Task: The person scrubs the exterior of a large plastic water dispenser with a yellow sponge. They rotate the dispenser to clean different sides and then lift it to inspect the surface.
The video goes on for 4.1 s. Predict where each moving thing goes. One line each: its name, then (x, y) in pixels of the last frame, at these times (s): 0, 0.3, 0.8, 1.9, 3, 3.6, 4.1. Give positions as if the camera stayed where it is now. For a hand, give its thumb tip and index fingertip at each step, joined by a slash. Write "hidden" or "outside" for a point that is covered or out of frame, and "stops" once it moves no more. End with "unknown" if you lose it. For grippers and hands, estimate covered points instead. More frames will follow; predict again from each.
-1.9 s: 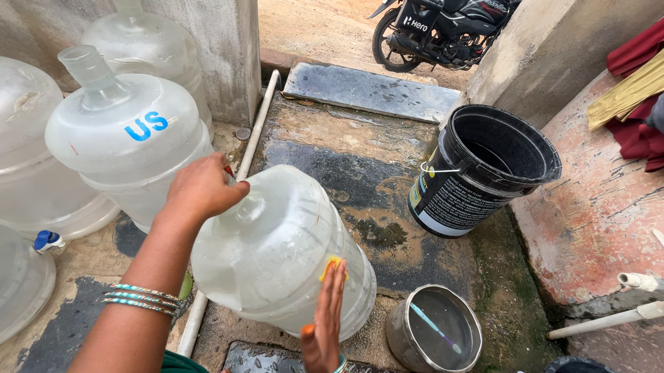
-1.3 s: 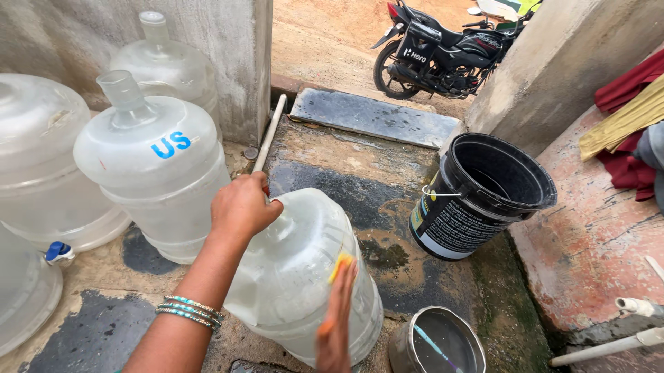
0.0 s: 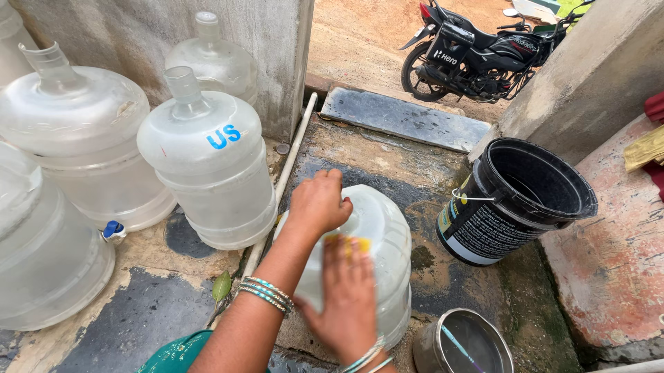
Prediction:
dented clear plastic water jug: (358, 264) (361, 268) (349, 269) (365, 262) (346, 257) (346, 258) (338, 263)
yellow sponge: (351, 245) (293, 219) (400, 247) (359, 315) (411, 294) (409, 307) hidden
left hand: (346, 200)/(334, 186) (357, 208)/(346, 192) (358, 210)/(348, 195) (344, 204)/(331, 192) (313, 206)/(302, 194) (310, 204)/(296, 193) (296, 198)/(278, 197)
right hand: (297, 295)/(333, 243) (243, 265)/(280, 216) (356, 277)/(381, 236) (307, 362)/(353, 314) (389, 307)/(404, 287) (414, 318)/(407, 309) (437, 325)/(409, 316)

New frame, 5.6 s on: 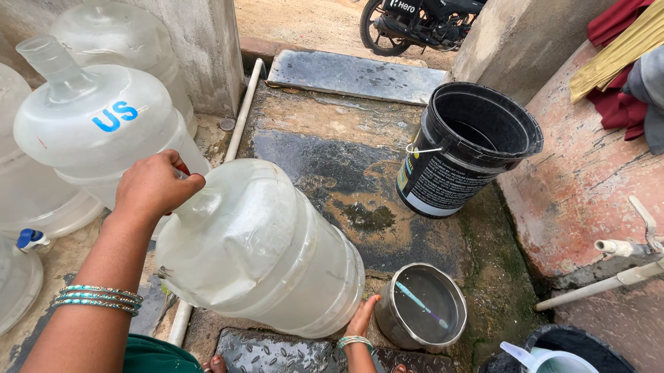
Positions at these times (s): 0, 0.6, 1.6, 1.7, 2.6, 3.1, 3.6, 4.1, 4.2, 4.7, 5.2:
dented clear plastic water jug: (259, 247) (254, 239) (255, 244) (254, 245) (249, 241) (240, 239) (246, 241) (251, 237) stops
yellow sponge: hidden (364, 279) (301, 253) (307, 230) (255, 201) (264, 178) (272, 217) (274, 260) (280, 234) (269, 277) (274, 276)
left hand: (199, 183)/(183, 181) (188, 178)/(172, 177) (204, 186)/(181, 173) (205, 192)/(183, 175) (209, 180)/(188, 168) (212, 175)/(192, 163) (217, 182)/(201, 168) (219, 180)/(203, 168) (220, 183)/(207, 170) (224, 178)/(212, 166) (229, 177)/(218, 166)
right hand: (381, 296)/(358, 293) (357, 281)/(367, 277) (281, 291)/(306, 250) (303, 256)/(312, 224) (210, 268)/(241, 195) (232, 225)/(263, 170) (220, 274)/(271, 208) (226, 322)/(274, 251) (238, 287)/(283, 225) (224, 334)/(244, 279) (247, 337)/(256, 283)

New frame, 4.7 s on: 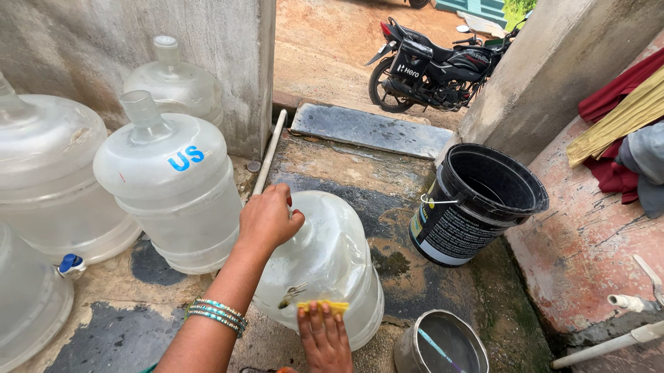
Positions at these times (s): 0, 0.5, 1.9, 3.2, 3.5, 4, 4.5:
dented clear plastic water jug: (316, 269) (320, 268) (330, 266) (333, 260) (327, 260) (322, 258) (318, 257)
yellow sponge: (323, 307) (331, 305) (309, 281) (358, 298) (377, 283) (366, 275) (369, 264)
left hand: (296, 214)/(284, 203) (300, 213)/(290, 203) (320, 214)/(305, 202) (301, 222)/(288, 207) (288, 224)/(276, 209) (281, 223)/(267, 211) (278, 223)/(267, 210)
right hand: (280, 361)/(301, 307) (305, 363)/(316, 310) (254, 332)/(281, 274) (316, 351)/(355, 299) (357, 312)/(380, 287) (355, 314)/(366, 280) (361, 304)/(364, 270)

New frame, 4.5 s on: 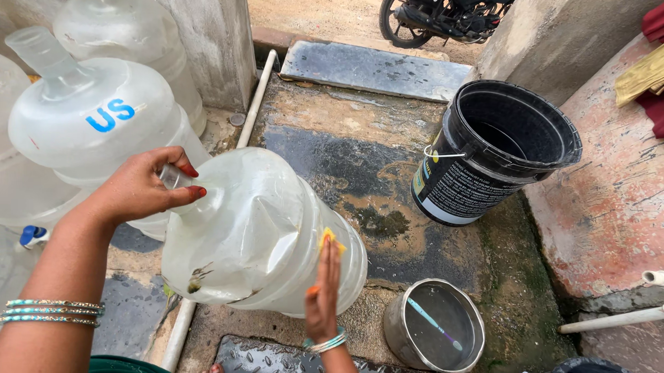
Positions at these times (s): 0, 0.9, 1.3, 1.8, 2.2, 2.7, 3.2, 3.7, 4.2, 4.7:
dented clear plastic water jug: (261, 236) (252, 256) (238, 264) (239, 262) (246, 268) (244, 270) (243, 271) (252, 268) (257, 271) (248, 276)
yellow sponge: (332, 241) hidden hidden (348, 259) (351, 266) (355, 274) (362, 278) (293, 262) (291, 281) (297, 203)
left hand: (202, 197)/(191, 180) (184, 180)/(167, 179) (149, 197)/(133, 199) (166, 196)/(151, 194) (173, 196)/(159, 191) (175, 197)/(164, 191) (169, 198)/(159, 191) (184, 199)/(173, 191) (187, 199)/(176, 192) (198, 195)/(185, 186)
right hand: (315, 292)/(329, 246) (394, 283)/(358, 291) (374, 276)/(372, 272) (349, 269)/(354, 253) (414, 340)/(419, 334) (354, 273)/(356, 264) (376, 276)/(369, 269) (299, 311)/(312, 255) (274, 335)/(305, 272) (322, 214)/(308, 194)

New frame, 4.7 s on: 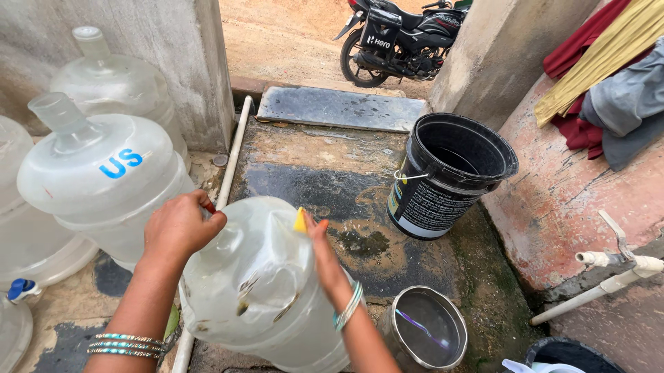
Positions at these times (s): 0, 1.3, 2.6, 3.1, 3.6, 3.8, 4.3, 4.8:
dented clear plastic water jug: (265, 285) (257, 285) (254, 292) (257, 283) (261, 285) (261, 286) (253, 274) (256, 276)
yellow sponge: (301, 220) (315, 254) (341, 283) (304, 295) (358, 307) (371, 310) (304, 281) (303, 279)
left hand: (221, 219)/(208, 214) (212, 221)/(203, 215) (200, 231)/(191, 226) (198, 230)/(185, 226) (198, 231)/(187, 226) (196, 236)/(189, 228) (180, 227)/(164, 228) (180, 231)/(164, 234)
right hand: (324, 224)/(307, 214) (323, 276)/(324, 244) (335, 298)/(348, 274) (293, 344)/(311, 292) (393, 327)/(351, 325) (397, 311)/(366, 307) (298, 324)/(310, 278) (383, 305)/(340, 315)

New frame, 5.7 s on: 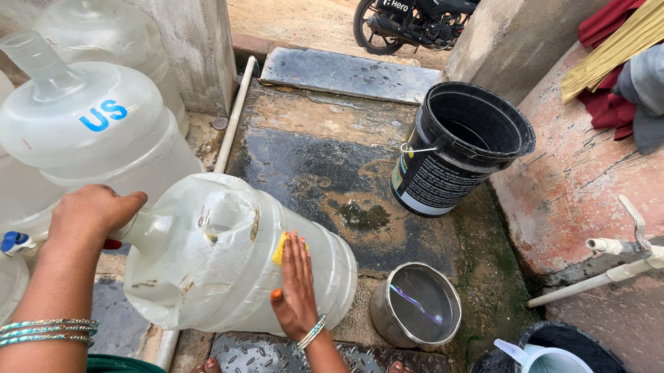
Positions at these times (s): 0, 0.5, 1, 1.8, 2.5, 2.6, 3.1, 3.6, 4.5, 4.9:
dented clear plastic water jug: (237, 257) (245, 258) (244, 260) (247, 255) (245, 247) (244, 245) (247, 238) stops
yellow sponge: (284, 249) (322, 255) (286, 215) (254, 291) (257, 204) (275, 192) (269, 296) (349, 257) (325, 231) hidden
left hand: (143, 198)/(120, 210) (152, 200)/(143, 194) (170, 204)/(163, 200) (194, 195)/(188, 191) (189, 191)/(182, 189) (187, 192)/(180, 189) (193, 185)/(184, 186) (191, 195)/(187, 191) (176, 193)/(168, 189) (175, 196)/(165, 193)
right hand: (279, 294)/(290, 243) (309, 282)/(327, 248) (288, 243)/(292, 209) (201, 353)/(249, 273) (216, 254)/(245, 198) (276, 212)/(286, 181) (225, 346)/(268, 292) (360, 253)/(353, 239) (329, 253)/(326, 224) (371, 250)/(358, 249)

